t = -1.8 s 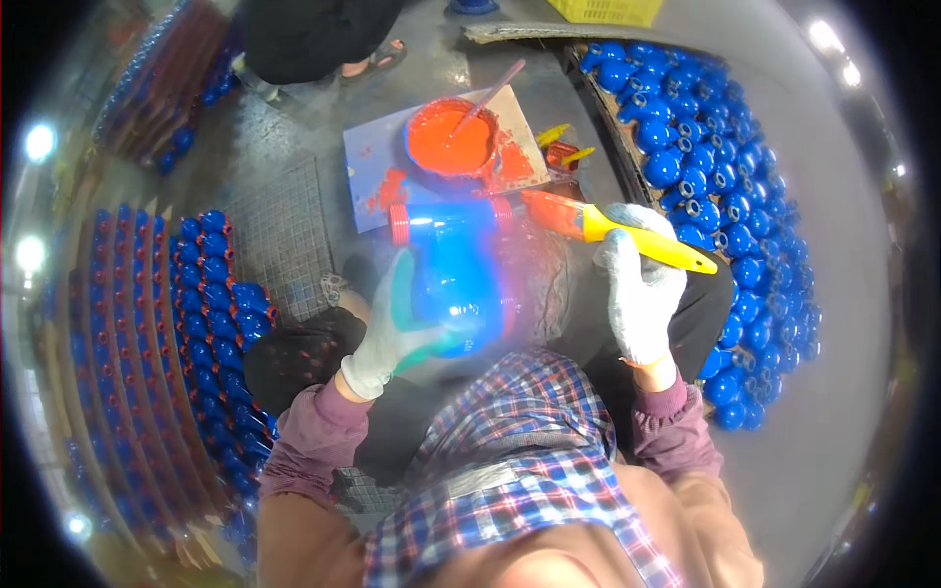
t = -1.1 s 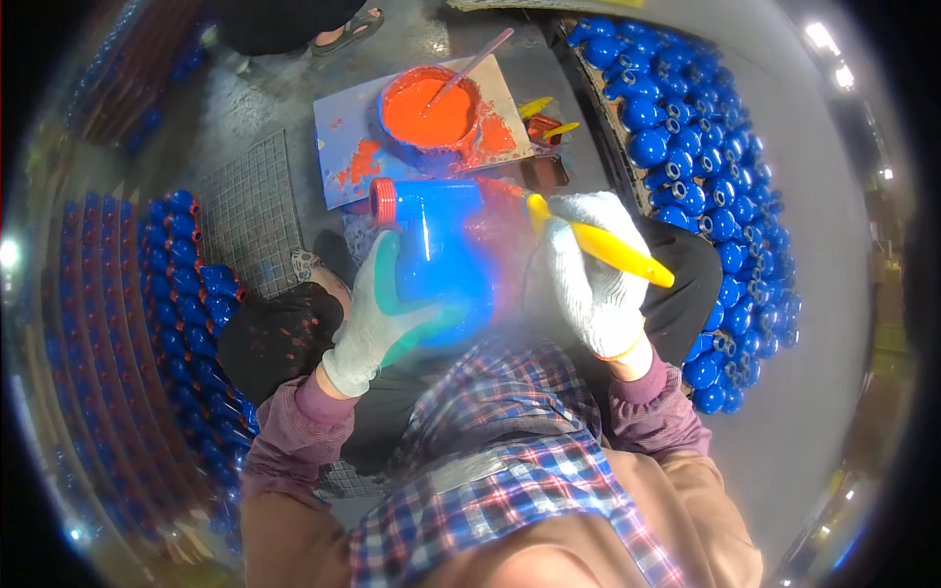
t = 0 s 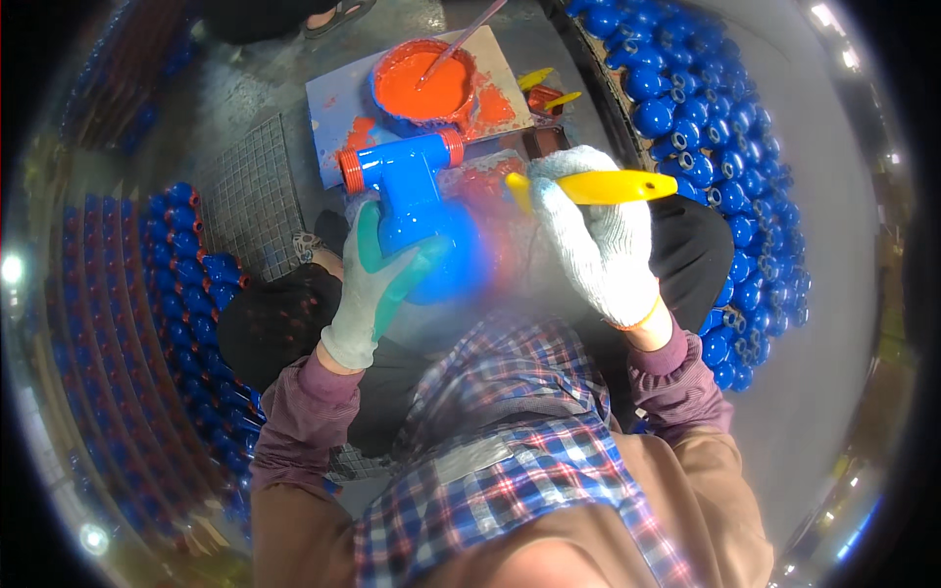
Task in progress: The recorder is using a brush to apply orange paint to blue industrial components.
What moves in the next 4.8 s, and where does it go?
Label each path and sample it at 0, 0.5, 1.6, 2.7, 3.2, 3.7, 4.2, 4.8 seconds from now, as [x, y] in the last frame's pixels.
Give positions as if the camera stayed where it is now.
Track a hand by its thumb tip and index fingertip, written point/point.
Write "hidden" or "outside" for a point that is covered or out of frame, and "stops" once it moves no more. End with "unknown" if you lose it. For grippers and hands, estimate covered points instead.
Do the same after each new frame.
yellow-handled paintbrush: [566, 190] [567, 262] [576, 130] [796, 226] [715, 261] [755, 259] [856, 214] [610, 150]
blue metal filter housing: [419, 218] [348, 207] [227, 235] hidden hidden [218, 240] stops
blue metal filter housing: hidden hidden hidden [713, 246] [713, 246] [712, 253] [689, 244] [376, 200]
left hand: [426, 260]/[431, 223] [300, 181]/[344, 149] [236, 214]/[228, 242] [273, 245]/[254, 231] [259, 269]/[242, 252] [211, 295]/[190, 281] [665, 297]/[625, 151] [362, 219]/[360, 178]
right hand: [539, 199]/[538, 174] [560, 269]/[562, 243] [577, 147]/[583, 125] [774, 235]/[780, 208] [690, 272]/[699, 261] [728, 245]/[742, 253] [789, 224]/[823, 210] [665, 139]/[613, 129]

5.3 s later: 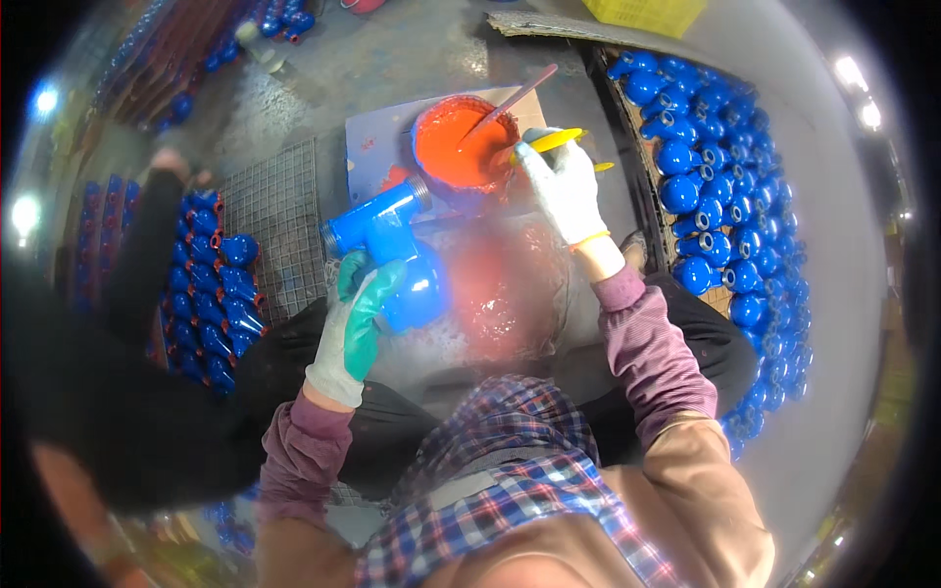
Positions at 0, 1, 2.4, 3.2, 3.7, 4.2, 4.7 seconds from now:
yellow-handled paintbrush: [532, 146] [550, 234] [617, 313] [596, 355] [566, 355] [560, 345] [609, 323]
blue metal filter housing: [397, 262] [475, 327] [452, 323] [477, 327] [487, 351] [483, 342] [469, 359]
left hand: [388, 271]/[390, 256] [437, 365]/[472, 360] [431, 336]/[457, 319] [472, 359]/[437, 319] [467, 349]/[475, 336] [446, 335]/[490, 331] [431, 333]/[469, 318]
right hand: [522, 152]/[532, 139] [545, 236]/[543, 236] [609, 324]/[599, 299] [581, 352]/[589, 332] [554, 365]/[562, 350] [559, 366]/[559, 348] [602, 342]/[612, 324]

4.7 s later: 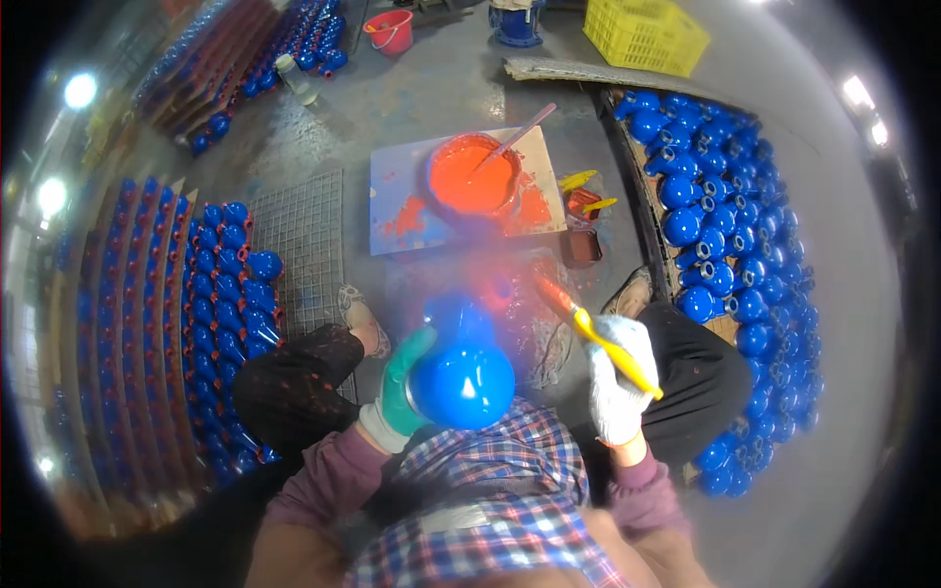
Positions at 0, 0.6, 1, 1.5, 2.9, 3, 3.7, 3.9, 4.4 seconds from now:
yellow-handled paintbrush: [593, 331] [560, 354] [568, 313] [617, 319] [536, 178] [552, 182] [513, 208] [516, 215] [564, 292]
blue metal filter housing: [462, 365] [457, 357] [456, 352] [437, 341] [405, 288] [405, 290] [467, 365] [468, 366] [455, 370]
left hand: [428, 336]/[463, 326] [428, 332]/[459, 321] [412, 319]/[449, 312] [372, 333]/[409, 316] [369, 282]/[401, 269] [381, 296]/[395, 278] [450, 412]/[480, 405] [449, 418]/[480, 405] [457, 387]/[436, 337]
right hand: [587, 350]/[595, 330] [558, 369]/[559, 349] [567, 331]/[575, 308] [620, 328]/[630, 305] [529, 178]/[540, 174] [553, 179]/[557, 175] [502, 216]/[510, 212] [500, 234]/[508, 219] [536, 316]/[540, 284]

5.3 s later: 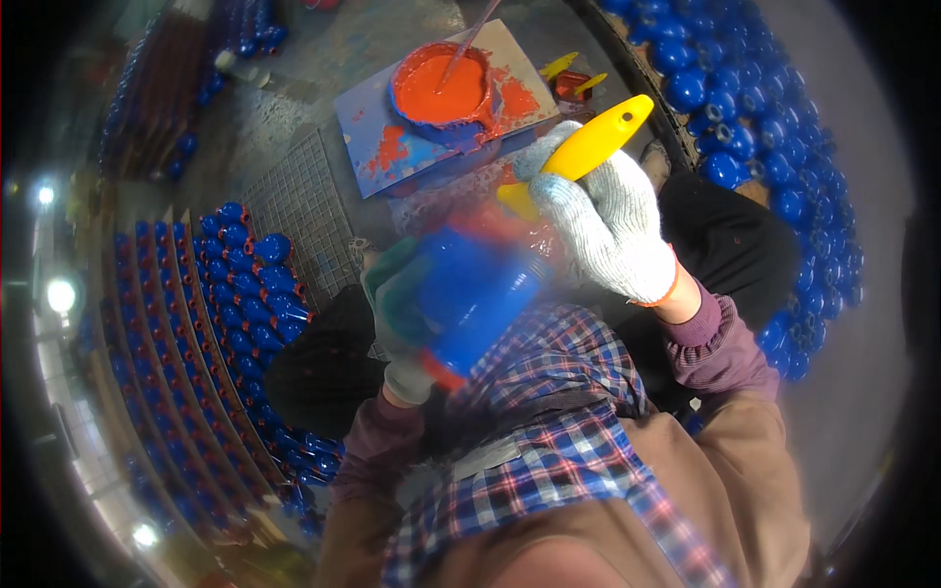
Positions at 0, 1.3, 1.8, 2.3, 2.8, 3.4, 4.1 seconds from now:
yellow-handled paintbrush: [556, 173] [593, 246] [534, 125] [515, 151] [621, 207] [571, 230] [573, 243]
blue metal filter housing: [463, 294] [462, 237] [465, 259] [473, 250] [472, 257] [488, 267] [467, 265]
left hand: [480, 307]/[432, 261] [405, 214]/[466, 202] [447, 290]/[441, 249] [448, 277]/[472, 258] [465, 292]/[450, 243] [491, 282]/[474, 253] [470, 276]/[493, 257]
right hand: [542, 194]/[527, 170] [604, 270]/[589, 242] [523, 105]/[540, 122] [500, 151]/[518, 157] [614, 213]/[599, 195] [566, 241]/[566, 218] [580, 261]/[573, 240]

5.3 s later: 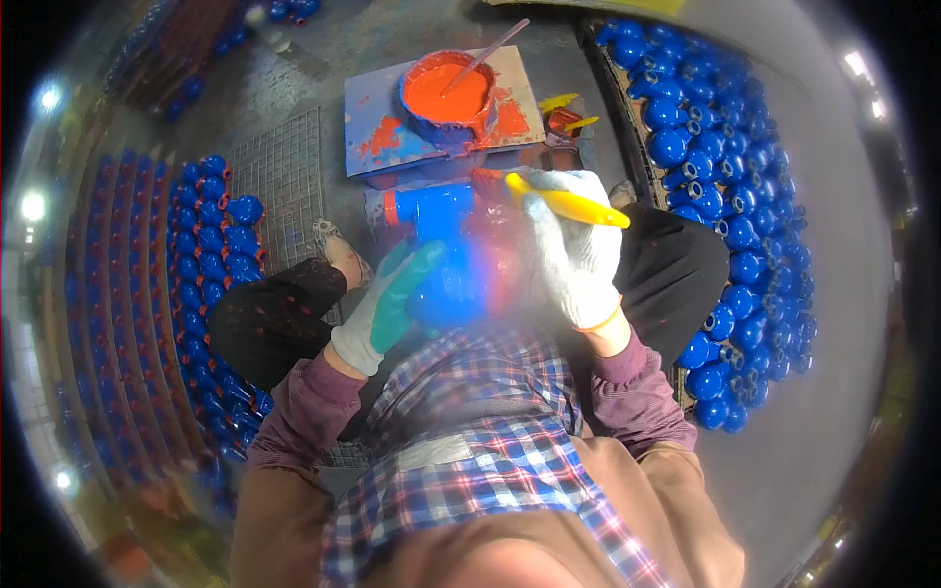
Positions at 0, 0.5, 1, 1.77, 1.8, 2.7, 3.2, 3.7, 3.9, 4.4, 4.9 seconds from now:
yellow-handled paintbrush: [544, 197] [527, 252] [568, 214] [539, 250] [544, 246] [514, 162] [518, 228] [503, 186] [524, 237] [599, 166] [607, 87]
blue metal filter housing: [445, 257] [424, 244] [402, 232] [421, 243] [419, 239] [256, 202] [377, 174] [413, 198] [407, 191] [256, 176] [273, 379]
left hand: [434, 281]/[440, 242] [359, 209]/[438, 216] [345, 220]/[416, 213] [355, 210]/[432, 212] [353, 209]/[432, 212] [197, 222]/[244, 178] [311, 157]/[368, 138] [347, 161]/[422, 158] [344, 163]/[416, 160] [197, 204]/[281, 143] [246, 382]/[263, 362]
right hand: [526, 208]/[534, 184] [530, 266]/[520, 240] [564, 230]/[571, 205] [538, 262]/[529, 235] [543, 258]/[535, 231] [522, 182]/[516, 154] [516, 258]/[523, 228] [511, 220]/[509, 181] [531, 262]/[516, 227] [608, 191]/[615, 160] [603, 99]/[606, 79]

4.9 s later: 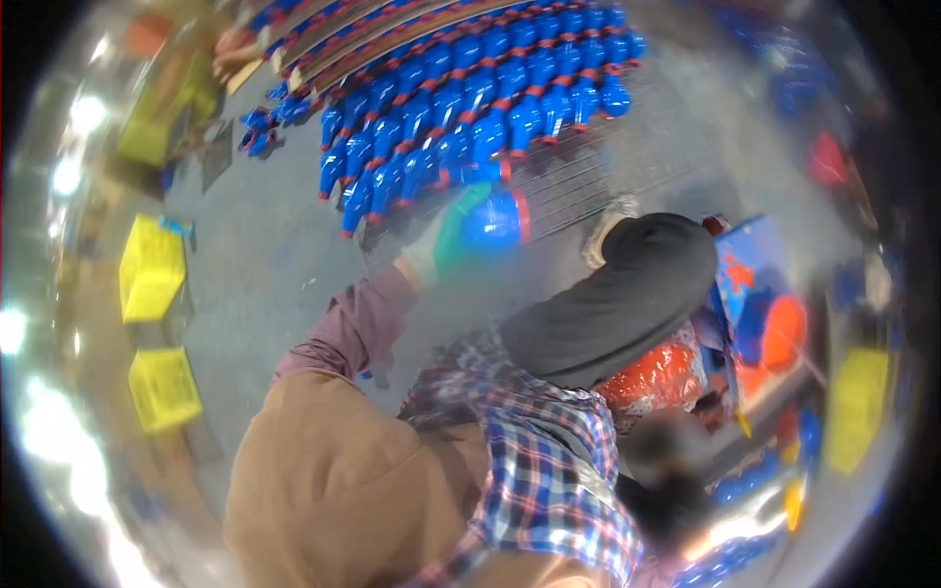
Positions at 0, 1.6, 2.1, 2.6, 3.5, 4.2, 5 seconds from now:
yellow-handled paintbrush: [793, 473] hidden outside [624, 551] hidden [728, 469] [774, 414]
blue metal filter housing: [490, 210] [396, 257] stops
blue metal filter housing: hidden hidden hidden hidden [778, 518] [690, 363] [727, 403]
left hand: [478, 177]/[498, 186] [444, 259]/[441, 263] [706, 211]/[717, 194] [829, 323]/[846, 350] [775, 443]/[803, 426] [672, 380]/[694, 347] [688, 393]/[714, 425]
right hand: [786, 475]/[796, 470] [784, 551]/[799, 513] outside [607, 541]/[618, 538] [785, 581]/outside [734, 520]/[739, 471] [778, 412]/[773, 402]

